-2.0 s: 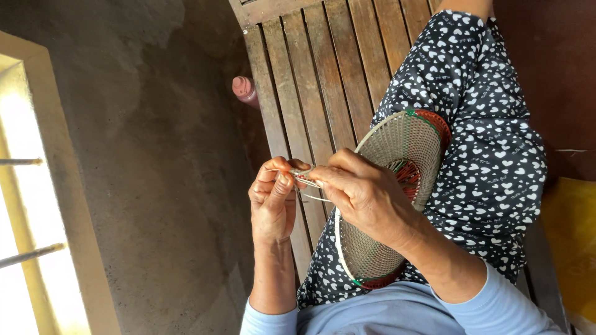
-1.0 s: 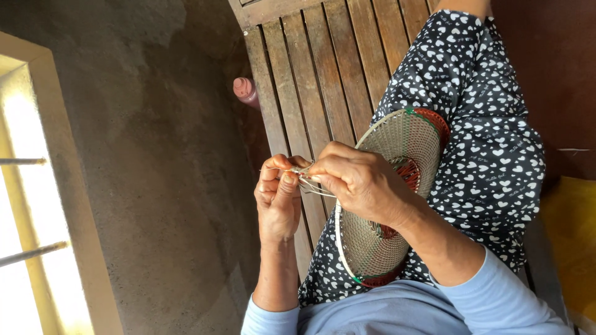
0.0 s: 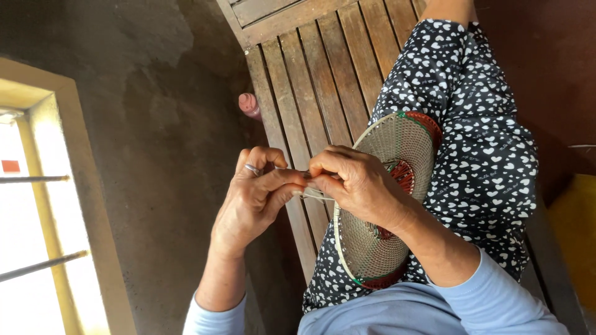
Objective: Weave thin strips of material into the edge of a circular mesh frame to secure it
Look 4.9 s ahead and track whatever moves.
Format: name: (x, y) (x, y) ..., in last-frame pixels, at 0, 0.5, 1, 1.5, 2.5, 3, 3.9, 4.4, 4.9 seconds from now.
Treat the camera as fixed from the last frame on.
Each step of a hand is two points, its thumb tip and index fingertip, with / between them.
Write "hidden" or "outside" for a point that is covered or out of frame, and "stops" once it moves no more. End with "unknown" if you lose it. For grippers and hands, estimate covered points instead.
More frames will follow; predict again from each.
left hand: (304, 187)/(308, 177) (308, 190)/(308, 182) (307, 191)/(303, 185) (301, 187)/(302, 185) (292, 182)/(297, 187) (293, 176)/(300, 184) (308, 183)/(299, 171) (308, 183)/(292, 170) (301, 183)/(288, 178)
right hand: (311, 177)/(313, 177) (315, 177)/(315, 179) (315, 190)/(316, 191) (315, 181)/(309, 185) (317, 182)/(316, 179) (315, 181)/(310, 177) (337, 184)/(333, 191) (322, 180)/(324, 182) (326, 183)/(329, 196)

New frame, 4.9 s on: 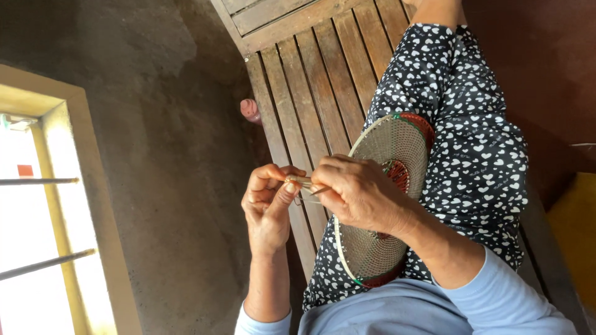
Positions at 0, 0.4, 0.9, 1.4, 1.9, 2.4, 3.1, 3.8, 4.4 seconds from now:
left hand: (296, 182)/(284, 177) (295, 180)/(289, 179) (283, 175)/(278, 173) (283, 175)/(277, 174) (281, 175)/(276, 171) (282, 177)/(288, 171) (280, 178)/(284, 172) (294, 187)/(297, 177) (301, 188)/(294, 181)
right hand: (319, 181)/(322, 193) (290, 196)/(294, 179) (314, 181)/(304, 178) (313, 181)/(300, 178) (315, 177)/(302, 174) (313, 184)/(299, 174) (299, 177)/(303, 181) (306, 178)/(308, 175) (305, 176)/(307, 184)

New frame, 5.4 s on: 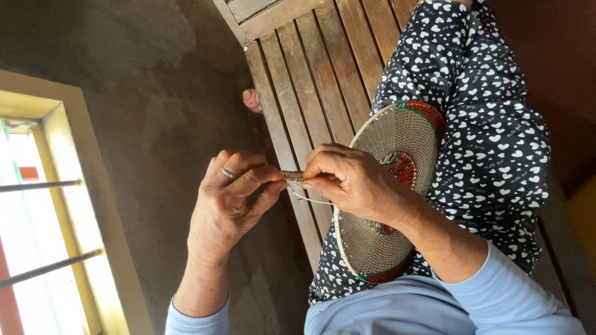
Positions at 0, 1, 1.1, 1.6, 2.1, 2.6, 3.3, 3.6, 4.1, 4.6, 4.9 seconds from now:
left hand: (282, 175)/(276, 178) (283, 174)/(278, 175) (283, 175)/(279, 174) (290, 176)/(283, 172) (285, 169)/(276, 173) (290, 173)/(281, 171) (284, 169)/(277, 172) (286, 169)/(278, 171) (290, 172)/(281, 169) (279, 168)/(278, 171) (278, 165)/(278, 164)
right hand: (307, 181)/(308, 180) (304, 182)/(312, 178) (304, 181)/(312, 179) (305, 182)/(305, 174) (306, 180)/(293, 179) (305, 178)/(297, 177) (305, 177)/(293, 177) (309, 176)/(293, 176) (306, 178)/(304, 172) (307, 177)/(299, 175) (304, 174)/(295, 171)

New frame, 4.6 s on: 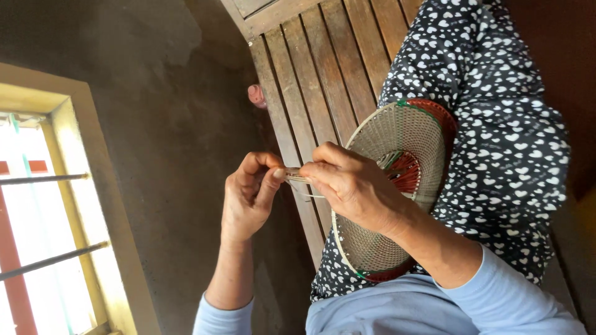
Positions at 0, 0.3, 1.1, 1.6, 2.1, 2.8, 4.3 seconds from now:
round woven basket frame with red and green trim: (393, 187) (388, 181) (376, 179) (382, 175) stops
thin pale weaving strips: (297, 178) (295, 174) (290, 178) (295, 182) (294, 185) (289, 178) (288, 170)
left hand: (281, 168)/(280, 171) (280, 165)/(280, 163) (281, 180)/(281, 177) (293, 187)/(291, 180) (294, 193)/(287, 187) (291, 186)/(287, 183) (278, 172)/(281, 174)
right hand: (309, 178)/(301, 176) (307, 175)/(297, 171) (297, 179)/(290, 173) (299, 186)/(293, 185) (301, 183)/(295, 186) (294, 180)/(294, 182) (296, 172)/(305, 177)

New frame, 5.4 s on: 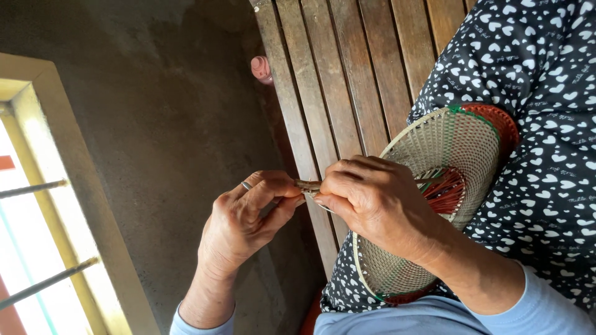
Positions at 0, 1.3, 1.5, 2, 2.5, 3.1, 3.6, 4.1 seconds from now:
round woven basket frame with red and green trim: (431, 201) (434, 202) (435, 203) (435, 204) (435, 204) (430, 205) (429, 210) (436, 217)
thin pale weaving strips: (310, 189) (313, 190) (312, 190) (314, 191) (317, 194) (314, 193) (314, 203) (320, 210)
left hand: (297, 190)/(294, 196) (298, 192)/(299, 194) (299, 194)/(299, 195) (301, 193)/(302, 194) (301, 194)/(296, 190) (295, 188)/(296, 183) (297, 205)/(298, 197) (312, 218)/(311, 206)
right hand: (317, 191)/(328, 201) (319, 191)/(332, 201) (319, 192)/(334, 201) (319, 191)/(334, 200) (331, 191)/(329, 197) (328, 190)/(321, 193) (325, 206)/(312, 196) (328, 207)/(328, 211)

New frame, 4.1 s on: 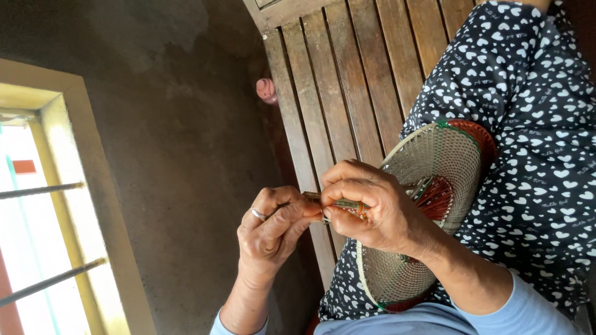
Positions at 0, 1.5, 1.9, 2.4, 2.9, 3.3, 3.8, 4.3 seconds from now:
round woven basket frame with red and green trim: (424, 212) (427, 209) (431, 208) (424, 203) (419, 203) stops
thin pale weaving strips: (321, 207) (321, 206) (323, 206) (313, 188) stops
left hand: (314, 214)/(314, 204) (317, 218)/(312, 201) (312, 216)/(307, 204) (301, 187)/(295, 182) (300, 185)/(294, 182) (296, 185)/(291, 185) (297, 187)/(294, 188) (298, 189)/(297, 190)
right hand: (329, 205)/(329, 208) (323, 202)/(331, 211) (333, 209)/(328, 203) (320, 189)/(320, 190) (320, 188)/(320, 191) (321, 187)/(324, 192) stops

